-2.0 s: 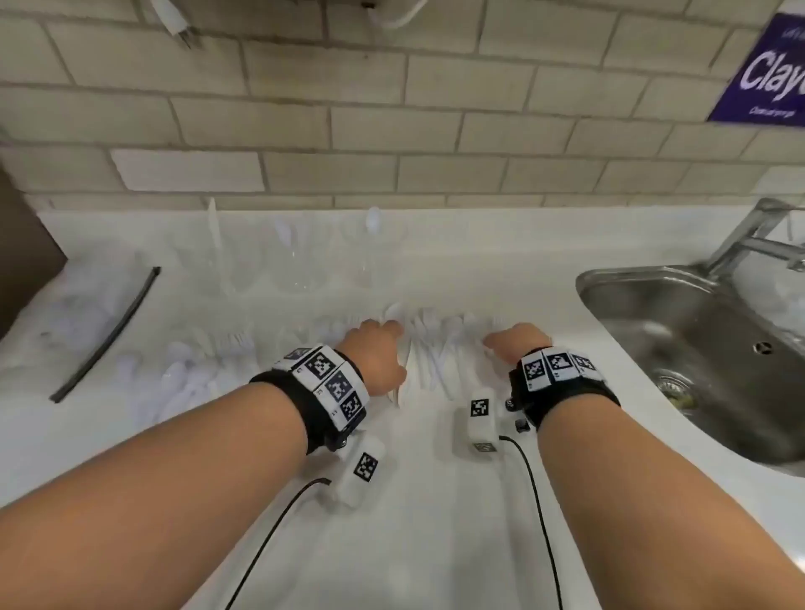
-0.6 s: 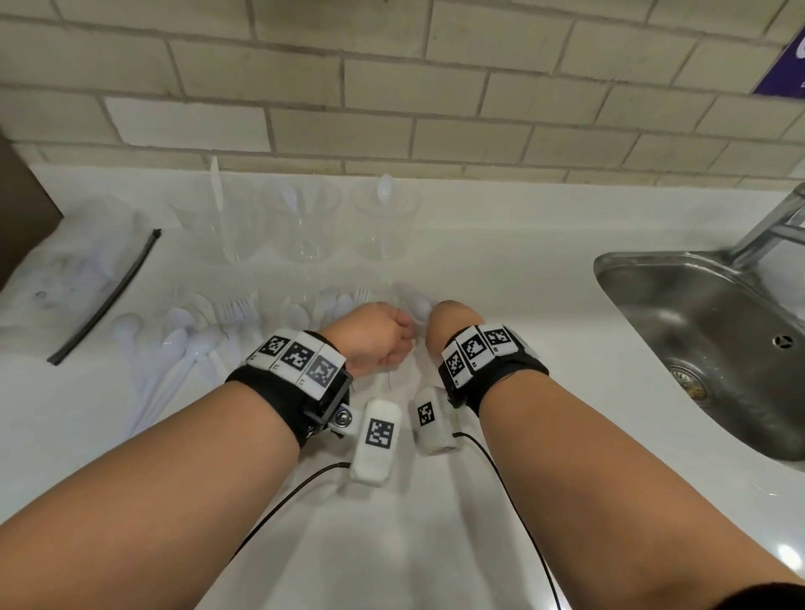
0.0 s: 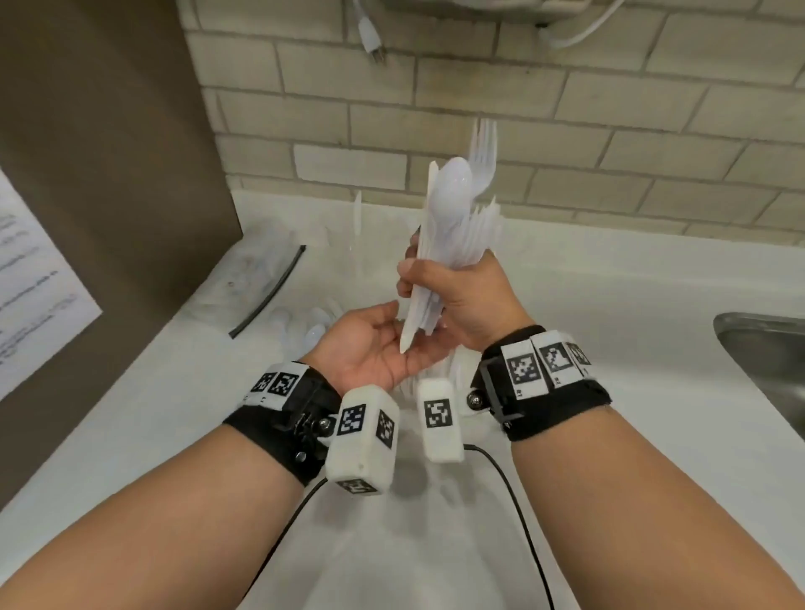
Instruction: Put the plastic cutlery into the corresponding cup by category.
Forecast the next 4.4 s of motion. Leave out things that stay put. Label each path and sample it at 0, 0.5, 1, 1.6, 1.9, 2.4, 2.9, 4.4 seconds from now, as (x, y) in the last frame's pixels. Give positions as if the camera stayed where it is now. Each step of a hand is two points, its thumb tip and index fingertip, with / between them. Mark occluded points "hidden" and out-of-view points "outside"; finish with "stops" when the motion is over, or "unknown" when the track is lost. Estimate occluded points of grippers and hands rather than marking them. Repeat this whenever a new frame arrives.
bunch of white plastic cutlery: (450, 233) (369, 257) (324, 266) (279, 261) (319, 271) (314, 283) (315, 283) (297, 288)
bunch of white plastic knives: hidden hidden hidden hidden hidden hidden (321, 307) (337, 280)
left hand: (406, 305)/(441, 314) (331, 278)/(383, 295) (366, 275)/(376, 285) (318, 255)/(310, 270) (351, 291)/(342, 287) (354, 291)/(343, 282) (334, 271)/(351, 279) (338, 294)/(330, 286)
right hand: (401, 270)/(412, 251) (335, 300)/(337, 298) (325, 356)/(315, 327) (334, 298)/(337, 282) (319, 221)/(338, 186) (322, 236)/(339, 233) (352, 243)/(341, 235) (333, 270)/(336, 284)

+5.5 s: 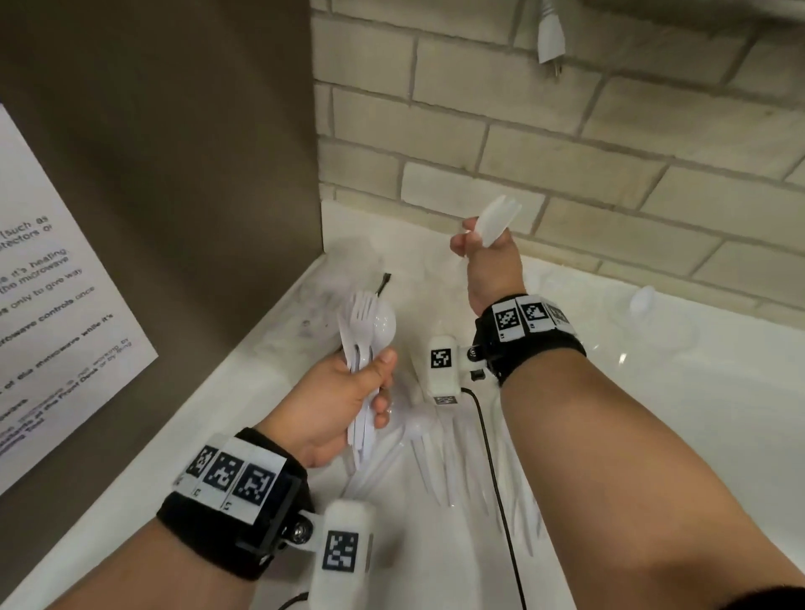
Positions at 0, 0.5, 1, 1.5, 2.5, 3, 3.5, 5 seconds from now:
bunch of white plastic cutlery: (364, 358) (398, 365) (496, 350) (498, 330) (482, 323) (478, 302) (494, 323) (476, 350)
bunch of white plastic knives: (494, 224) (455, 261) stops
bunch of white plastic forks: hidden hidden hidden hidden (545, 317) (607, 295) (598, 306) (577, 296)
left hand: (395, 350)/(391, 363) (432, 352)/(430, 368) (535, 352)/(544, 360) (505, 298)/(533, 329) (507, 319)/(507, 336) (494, 317)/(481, 289) (505, 347)/(518, 341) (506, 335)/(526, 336)
right hand: (473, 235)/(466, 223) (488, 227)/(495, 203) (507, 307)/(495, 279) (537, 261)/(535, 258) (542, 278)/(550, 266) (566, 248)/(574, 229) (524, 265)/(537, 285) (513, 283)/(531, 275)

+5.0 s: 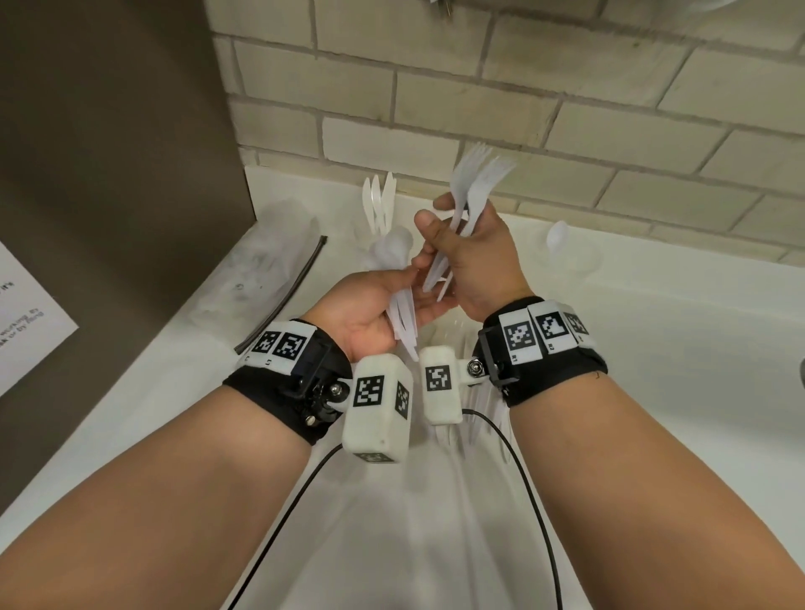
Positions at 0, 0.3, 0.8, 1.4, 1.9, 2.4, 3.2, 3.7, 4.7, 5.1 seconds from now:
bunch of white plastic cutlery: (399, 287) (384, 291) (378, 279) (396, 282) (460, 295) (489, 288) (494, 292) (604, 215) (547, 257) (547, 257)
bunch of white plastic forks: (463, 214) (507, 193) (505, 194) (479, 243) stops
left hand: (423, 269)/(442, 269) (404, 279)/(418, 283) (397, 264)/(406, 280) (420, 267)/(428, 285) (502, 307)/(488, 322) (486, 305)/(493, 325) (430, 277)/(476, 317) (462, 366)/(459, 339) (452, 379)/(441, 350) (436, 376)/(455, 368)
right hand: (420, 217)/(436, 209) (482, 190)/(473, 195) (476, 189)/(487, 188) (465, 183)/(476, 177) (495, 230)/(470, 235) (496, 252)/(509, 227) (503, 263)/(533, 230) (612, 187)/(645, 163) (553, 391)/(576, 405) (470, 376)/(505, 398)

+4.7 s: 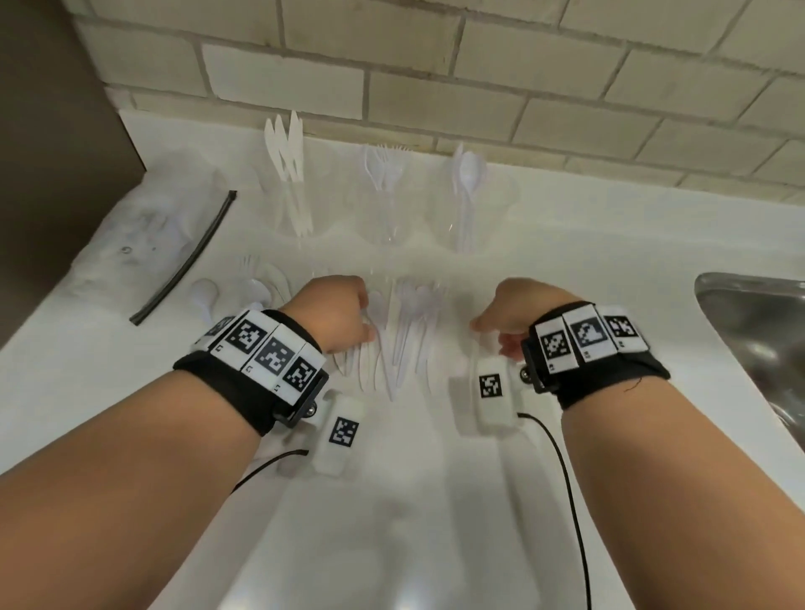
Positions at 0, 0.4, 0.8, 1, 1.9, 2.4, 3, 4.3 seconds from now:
bunch of white plastic cutlery: (402, 333) (397, 330) (381, 312) (378, 308) (368, 171) (344, 197) (340, 191) (303, 248)
left hand: (375, 324)/(363, 297) (359, 323)/(380, 314) (366, 318)/(387, 320) (368, 318)/(385, 315) (323, 252)/(366, 279) (316, 251)/(349, 240) (282, 214)/(343, 233) (337, 250)/(315, 238)
right hand: (473, 324)/(495, 334) (392, 318)/(428, 337) (385, 340)/(401, 322) (392, 322)/(398, 313) (333, 196)/(338, 175) (297, 230)/(312, 218) (293, 260)/(300, 255) (305, 178)/(316, 200)

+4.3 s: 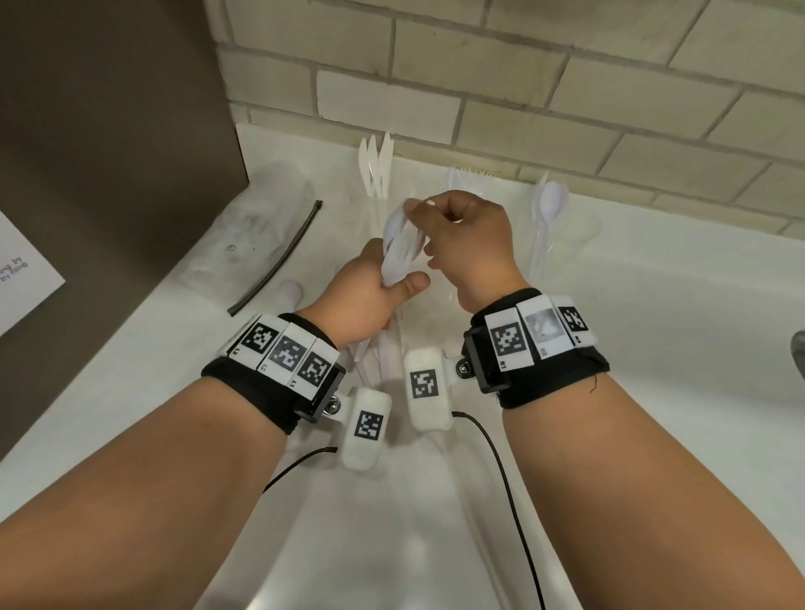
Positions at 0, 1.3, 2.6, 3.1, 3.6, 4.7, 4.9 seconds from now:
bunch of white plastic cutlery: (395, 264) (388, 270) (302, 241) (326, 248) (388, 262) (405, 278) (402, 277)
bunch of white plastic knives: hidden (468, 199) (407, 112) (378, 183) stops
bunch of white plastic forks: hidden hidden hidden hidden hidden (459, 243) (478, 240)
left hand: (425, 269)/(402, 255) (408, 263)/(402, 282) (328, 217)/(312, 241) (346, 217)/(351, 250) (423, 257)/(415, 247) (431, 250)/(450, 273) (429, 258)/(443, 287)
right hand: (409, 200)/(416, 222) (424, 185)/(437, 193) (379, 101)/(386, 105) (371, 116)/(376, 105) (377, 235)/(401, 234) (446, 225)/(444, 231) (476, 218)/(466, 215)

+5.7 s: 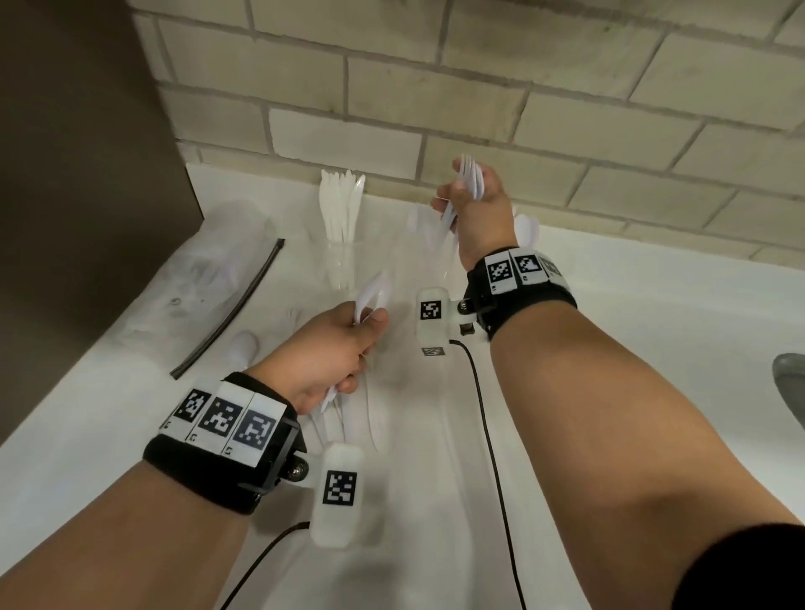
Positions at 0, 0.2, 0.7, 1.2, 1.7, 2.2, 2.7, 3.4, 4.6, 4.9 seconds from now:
bunch of white plastic cutlery: (358, 327) (361, 328) (417, 295) (485, 294) (570, 201) (510, 264) stops
bunch of white plastic forks: (462, 195) (432, 247) stops
pile of white plastic cutlery: (330, 409) (330, 409) (330, 409) (330, 409) (324, 394) (342, 383) (331, 385) (323, 382) (312, 369) (313, 369)
left hand: (383, 307)/(381, 326) (387, 310)/(384, 326) (408, 298)/(432, 318) (459, 326)/(461, 349) (365, 403)/(284, 325) (369, 410)/(321, 343) (299, 354)/(300, 327) (287, 374)/(298, 321) (281, 369)/(291, 313) (282, 378)/(300, 364)
right hand: (452, 183)/(451, 168) (439, 196)/(456, 177) (415, 259)/(428, 243) (492, 288)/(493, 258) (575, 213)/(586, 170) (530, 214)/(557, 163) (310, 424)/(372, 361) (332, 417)/(373, 380) (347, 378)/(353, 374) (357, 376)/(356, 376)

